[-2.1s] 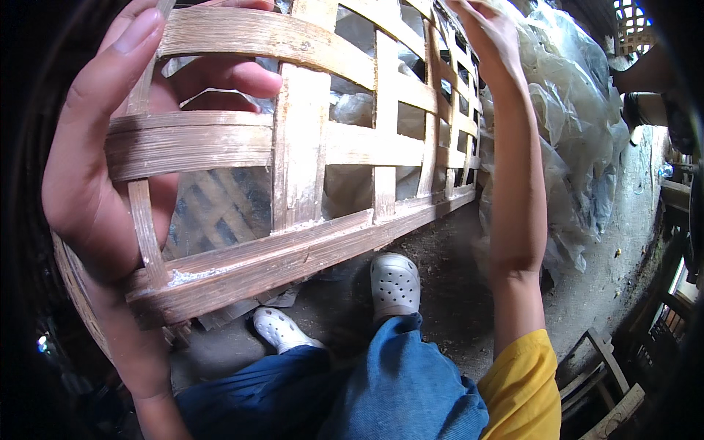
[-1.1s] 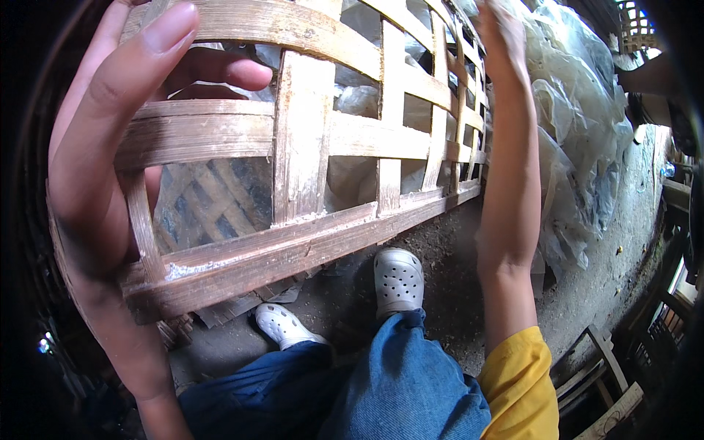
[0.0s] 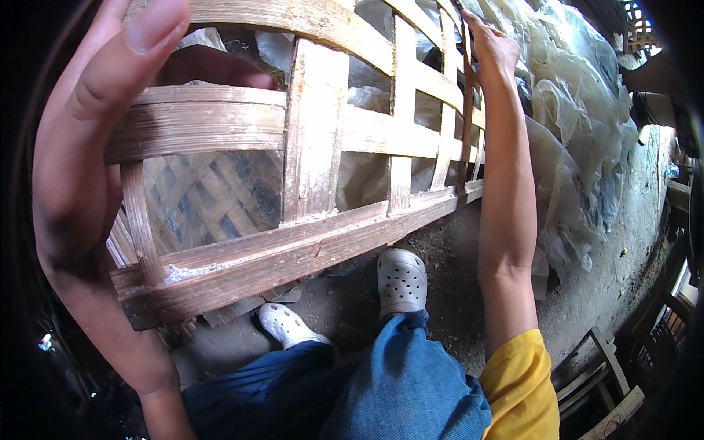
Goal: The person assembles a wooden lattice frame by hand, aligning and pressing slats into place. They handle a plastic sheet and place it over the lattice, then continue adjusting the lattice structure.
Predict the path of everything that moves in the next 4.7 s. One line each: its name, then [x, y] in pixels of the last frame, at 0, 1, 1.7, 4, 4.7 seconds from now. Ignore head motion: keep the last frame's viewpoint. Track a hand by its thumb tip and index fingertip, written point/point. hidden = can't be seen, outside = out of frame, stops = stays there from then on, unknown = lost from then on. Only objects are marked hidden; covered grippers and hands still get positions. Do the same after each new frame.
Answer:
woven bamboo lattice panel: [385, 77] hidden hidden [353, 71] [356, 73]
right hand: [467, 14]/[473, 26] [521, 61]/[517, 60] [532, 64]/[546, 58] [486, 97]/[493, 86] [478, 116]/[476, 90]

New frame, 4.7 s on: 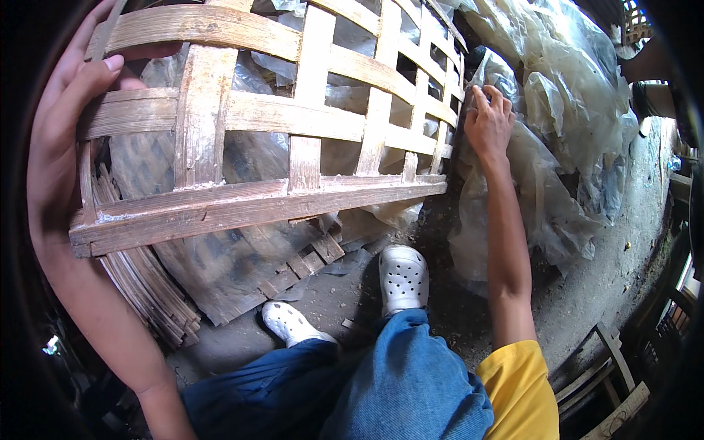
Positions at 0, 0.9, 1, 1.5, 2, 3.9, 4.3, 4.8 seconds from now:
woven bamboo lattice panel: [347, 71] [345, 72] [347, 73] [352, 69] [357, 67] [362, 70] [362, 65] [368, 62]
left hand: [125, 59]/[142, 13] [128, 60]/[143, 11] [124, 58]/[136, 10] [105, 63]/[115, 45] [112, 74]/[125, 40] [110, 69]/[123, 43] [106, 59]/[116, 34] [84, 43]/outside
right hand: [476, 111]/[473, 85] [491, 90]/[497, 74] [490, 71]/[494, 66] [449, 31]/[458, 37] [445, 21]/[452, 19] outside outside outside

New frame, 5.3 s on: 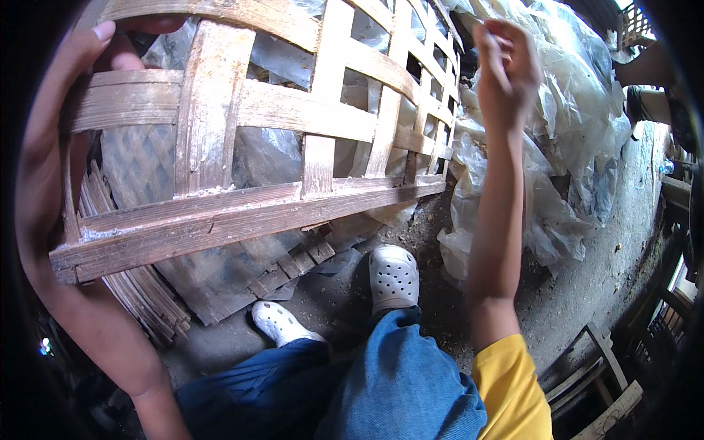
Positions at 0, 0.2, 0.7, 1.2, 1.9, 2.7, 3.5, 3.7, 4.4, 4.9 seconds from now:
woven bamboo lattice panel: [357, 60] [351, 63] [344, 63] [344, 62] [349, 55] [335, 56] [353, 52] [355, 53] [348, 55] [355, 55]
left hand: [94, 41]/[114, 27] [97, 54]/[119, 36] [103, 60]/[121, 43] [100, 58]/[119, 35] [91, 55]/[112, 30] [121, 43]/[140, 7] [121, 33]/outside [120, 30]/outside [108, 19]/outside [112, 14]/outside
right hand: [474, 31]/[482, 25] [445, 3]/outside outside [461, 12]/[467, 7] outside outside outside outside [486, 28]/[496, 24] outside

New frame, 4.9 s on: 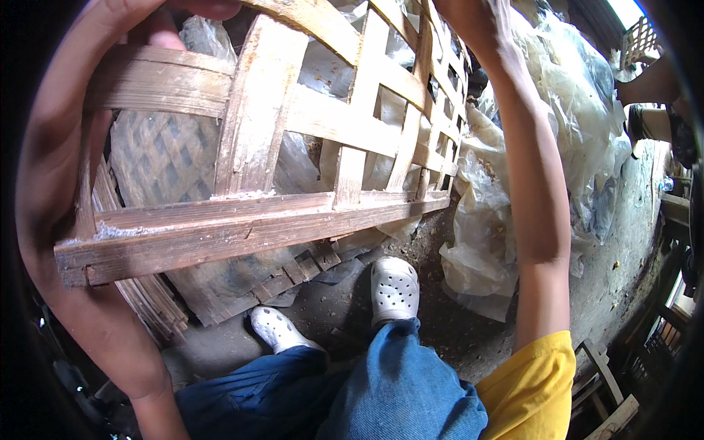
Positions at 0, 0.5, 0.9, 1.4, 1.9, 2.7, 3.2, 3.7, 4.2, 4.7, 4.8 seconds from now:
woven bamboo lattice panel: [383, 71] [378, 68] [367, 69] [371, 72] [375, 70] [371, 72] [376, 73] [357, 73] [363, 73] stops
left hand: outside outside [149, 9]/outside [179, 9]/outside [151, 1]/outside [149, 7]/outside [167, 29]/outside [159, 19]/outside outside [158, 13]/outside [151, 12]/outside
right hand: outside outside outside [510, 52]/[512, 52] [447, 17]/[441, 28] [466, 24]/[458, 30] [457, 33]/[470, 30] [436, 16]/[440, 8] [458, 27]/[462, 21] [401, 57]/[406, 37] [399, 56]/[402, 39]

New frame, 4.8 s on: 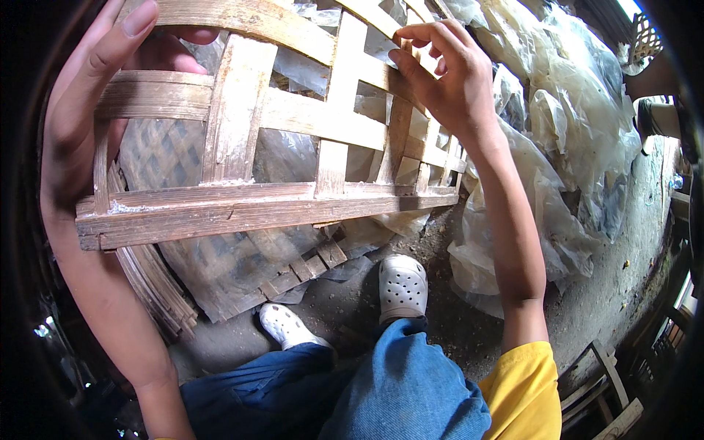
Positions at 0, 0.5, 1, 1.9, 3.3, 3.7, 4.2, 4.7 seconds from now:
woven bamboo lattice panel: [363, 68] [360, 68] [355, 73] [357, 64] [349, 71] [358, 63] [362, 61] [341, 72]
left hand: [144, 24]/outside [146, 3]/outside [133, 29]/outside outside [165, 21]/outside [134, 18]/outside [95, 42]/[145, 0] [104, 39]/[173, 6]
right hand: [398, 52]/[400, 35] [334, 74]/[371, 4] [250, 72]/outside [379, 86]/[409, 25] [379, 98]/[400, 42] [436, 107]/[456, 82] [197, 67]/outside [433, 109]/[453, 80]

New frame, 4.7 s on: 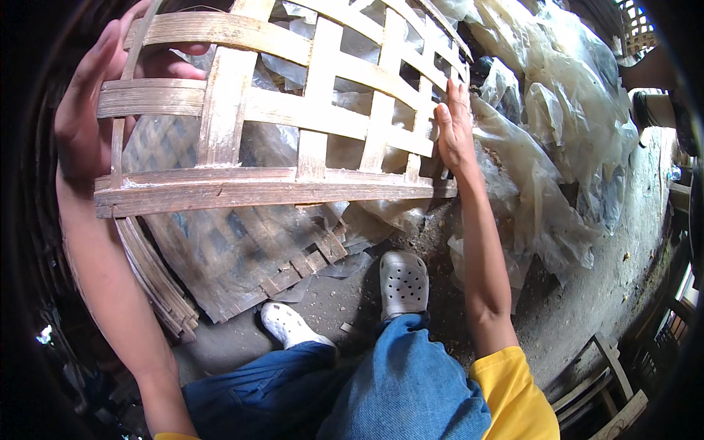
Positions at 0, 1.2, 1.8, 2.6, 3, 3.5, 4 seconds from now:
woven bamboo lattice panel: [336, 68] [341, 57] [558, 39] [414, 14] [357, 63] [333, 110] [354, 108]
left hand: [103, 36]/[169, 6] [126, 17]/outside unknown
right hand: [427, 104]/[447, 75] [394, 193]/[401, 156] [597, 43]/[598, 20] [588, 23]/[581, 4] [497, 35]/[496, 22] [447, 125]/[465, 105] [187, 165]/[216, 47]

